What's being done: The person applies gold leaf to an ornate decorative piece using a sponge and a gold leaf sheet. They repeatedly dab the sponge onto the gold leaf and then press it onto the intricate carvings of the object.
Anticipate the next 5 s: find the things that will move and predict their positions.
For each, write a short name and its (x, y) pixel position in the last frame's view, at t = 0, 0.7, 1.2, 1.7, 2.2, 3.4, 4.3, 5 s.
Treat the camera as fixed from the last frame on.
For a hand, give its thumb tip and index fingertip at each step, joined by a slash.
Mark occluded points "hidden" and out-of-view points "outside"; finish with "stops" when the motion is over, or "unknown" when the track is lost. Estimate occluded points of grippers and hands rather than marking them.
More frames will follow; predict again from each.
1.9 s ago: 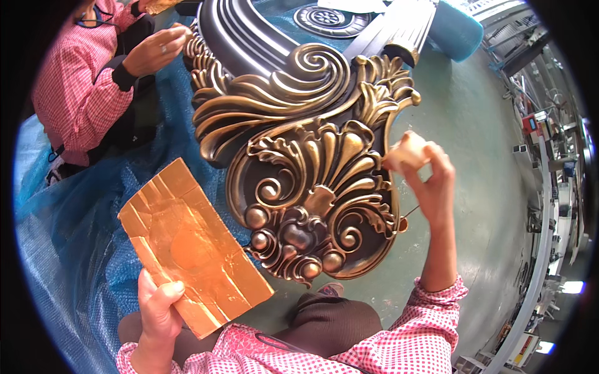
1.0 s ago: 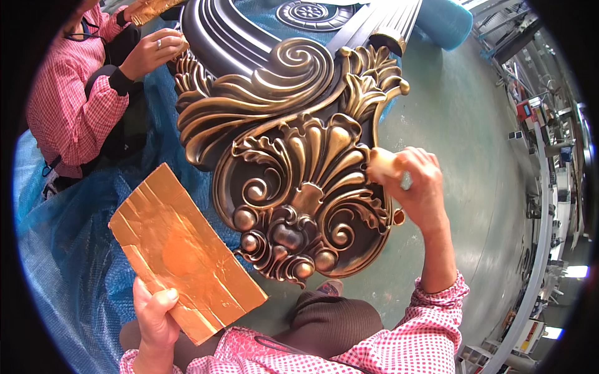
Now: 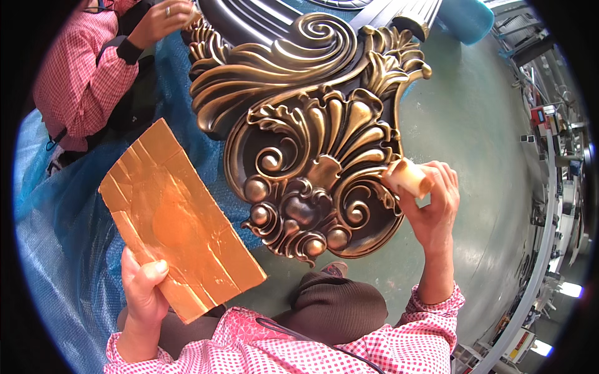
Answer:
gold-stained sponge: (408, 178) (361, 192) (410, 203) (398, 199) (347, 169) (338, 109) (293, 104) (259, 112)
left hand: (157, 264)/(158, 219) (161, 267)/(160, 224) (161, 266)/(161, 221) (162, 267)/(161, 220) (160, 273)/(162, 229) (161, 270)/(164, 225) (159, 268)/(165, 224) (162, 267)/(169, 224)
right hand: (401, 188)/(412, 172) (373, 196)/(371, 176) (402, 218)/(407, 196) (393, 206)/(398, 188) (346, 185)/(349, 159) (336, 129)/(342, 108) (299, 115)/(302, 98) (274, 121)/(273, 105)

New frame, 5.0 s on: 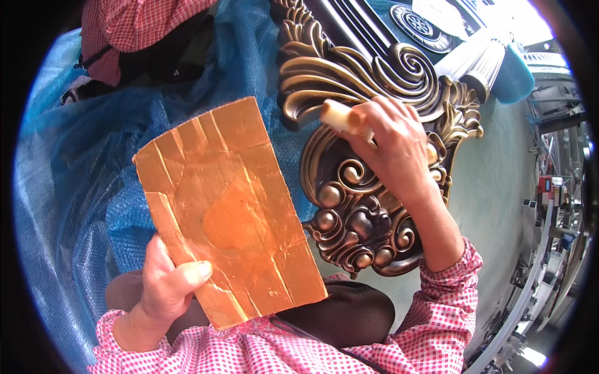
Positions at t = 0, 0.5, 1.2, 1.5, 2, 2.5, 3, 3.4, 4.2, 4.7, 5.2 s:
gold-coated cardboard sheet: (229, 213) (228, 214) (230, 211) (231, 212) (229, 214) (230, 214) (232, 210) (252, 200) (249, 150) (251, 143) (241, 144)
gold-stained sponge: (343, 119) (366, 105) (382, 149) (392, 147) (381, 165) (389, 197) (374, 212) (349, 201) (280, 204) (261, 207) (296, 232)
left hand: (201, 268)/(209, 210) (198, 268)/(207, 211) (200, 268)/(204, 206) (201, 267)/(202, 209) (196, 265)/(199, 208) (197, 264)/(199, 208) (205, 261)/(208, 212) (233, 242)/(243, 202) (222, 184)/(238, 145) (222, 174)/(242, 142) (213, 170)/(230, 142)
right hand: (354, 134)/(362, 118) (366, 119)/(376, 108) (391, 163)/(399, 146) (396, 164)/(405, 147) (385, 184)/(395, 166) (395, 210)/(405, 194) (382, 224)/(386, 206) (324, 227)/(339, 167) (297, 217)/(305, 198) (272, 212)/(291, 211) (299, 243)/(309, 229)

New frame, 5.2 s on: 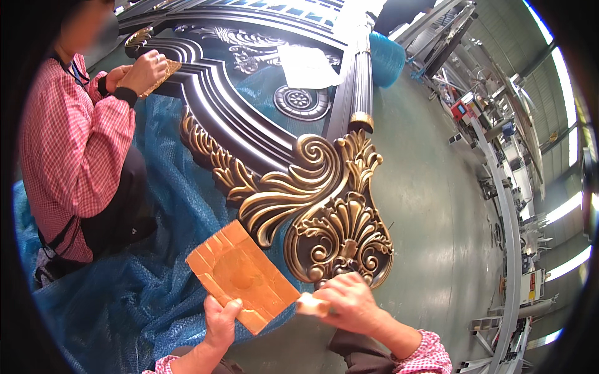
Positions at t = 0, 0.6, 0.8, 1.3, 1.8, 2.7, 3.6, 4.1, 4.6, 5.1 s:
gold-coated cardboard sheet: (242, 277) (235, 282) (238, 282) (243, 300) (225, 299) (233, 303) (233, 304) (235, 304) (242, 303) (246, 304)
gold-stained sponge: (313, 305) (365, 264) (378, 257) (336, 243) (300, 218) (291, 212) (293, 209) (296, 228) (319, 270) (331, 268)
left hand: (238, 303)/(233, 279) (230, 308)/(222, 284) (234, 308)/(226, 287) (241, 331)/(227, 304) (226, 332)/(209, 305) (228, 336)/(214, 311) (234, 335)/(221, 312) (233, 336)/(222, 311) (238, 331)/(229, 308) (242, 331)/(236, 307)
right hand: (318, 308)/(318, 299) (361, 274)/(364, 258) (375, 266)/(378, 249) (336, 254)/(343, 243) (304, 231)/(309, 219) (298, 219)/(300, 208) (295, 217)/(301, 210) (304, 240)/(305, 229) (326, 277)/(325, 266) (333, 277)/(333, 264)

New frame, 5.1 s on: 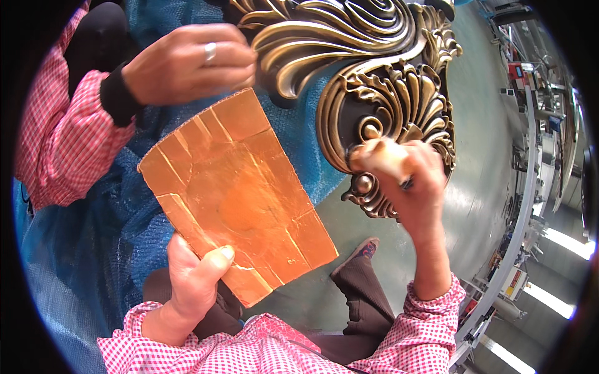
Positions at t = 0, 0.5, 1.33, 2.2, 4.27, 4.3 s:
gold-coated cardboard sheet: (238, 196) (232, 207) (249, 233) (262, 252) (258, 247) (261, 246)
gold-stained sponge: (380, 159) (400, 188) (350, 213) (397, 154) (391, 167) (384, 167)
left hand: (225, 245)/(221, 200) (215, 262)/(204, 213) (241, 294)/(217, 240) (252, 303)/(226, 254) (247, 298)/(223, 248) (248, 298)/(225, 247)
right hand: (378, 174)/(387, 155) (396, 202)/(406, 187) (373, 211)/(379, 199) (399, 166)/(408, 157) (388, 173)/(394, 166) (388, 173)/(395, 164)

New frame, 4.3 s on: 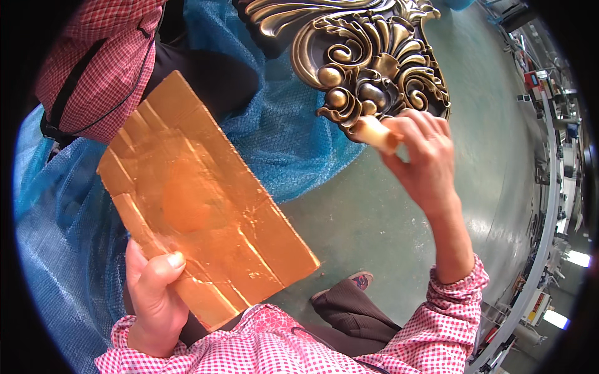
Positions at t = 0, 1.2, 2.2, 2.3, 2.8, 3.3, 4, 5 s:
gold-coated cardboard sheet: (205, 203) (193, 226) (216, 229) (213, 233) (238, 231) (233, 232) (259, 185) (266, 170)
gold-stained sponge: (376, 134) (418, 145) (390, 145) (396, 153) (373, 163) (440, 116) (420, 105) (390, 92)
left hand: (169, 255)/(170, 200) (166, 284)/(160, 221) (188, 280)/(182, 219) (184, 279)/(178, 222) (212, 283)/(204, 222) (209, 286)/(199, 222) (222, 224)/(238, 171) (235, 201)/(248, 162)
right hand: (384, 144)/(387, 127) (414, 157)/(424, 146) (393, 153)/(401, 139) (401, 159)/(408, 146) (384, 171)/(392, 161) (438, 128)/(446, 124) (420, 119)/(431, 110) (391, 105)/(404, 93)

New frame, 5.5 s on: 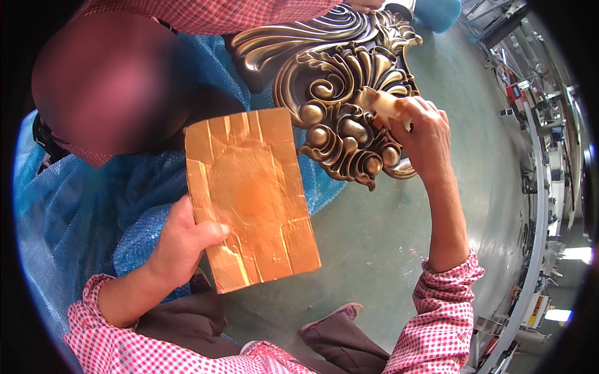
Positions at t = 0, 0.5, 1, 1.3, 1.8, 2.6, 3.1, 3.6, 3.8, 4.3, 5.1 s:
gold-coated cardboard sheet: (252, 199) (250, 198) (246, 195) (249, 195) (249, 192) (258, 181) (357, 195) (360, 206) (365, 207) (359, 209) (352, 200)
gold-stained sponge: (384, 106) (360, 110) (390, 107) (375, 140) (385, 107) (388, 200) (335, 282) (330, 284) (329, 290) (327, 286) (318, 279)
left hand: (223, 228)/(235, 194) (220, 224)/(231, 189) (216, 223)/(229, 185) (215, 221)/(230, 185) (217, 219)/(229, 184) (229, 206)/(237, 178) (346, 218)/(349, 201) (352, 230)/(356, 208) (356, 234)/(359, 213) (350, 231)/(352, 210) (340, 220)/(342, 200)
right hand: (390, 120)/(398, 110) (365, 119)/(371, 107) (392, 122)/(399, 105) (378, 150)/(381, 133) (384, 124)/(394, 111) (402, 208)/(381, 176) (346, 272)/(312, 276) (342, 323)/(349, 310) (337, 300)/(338, 292) (339, 330)/(348, 320) (317, 323)/(316, 312)

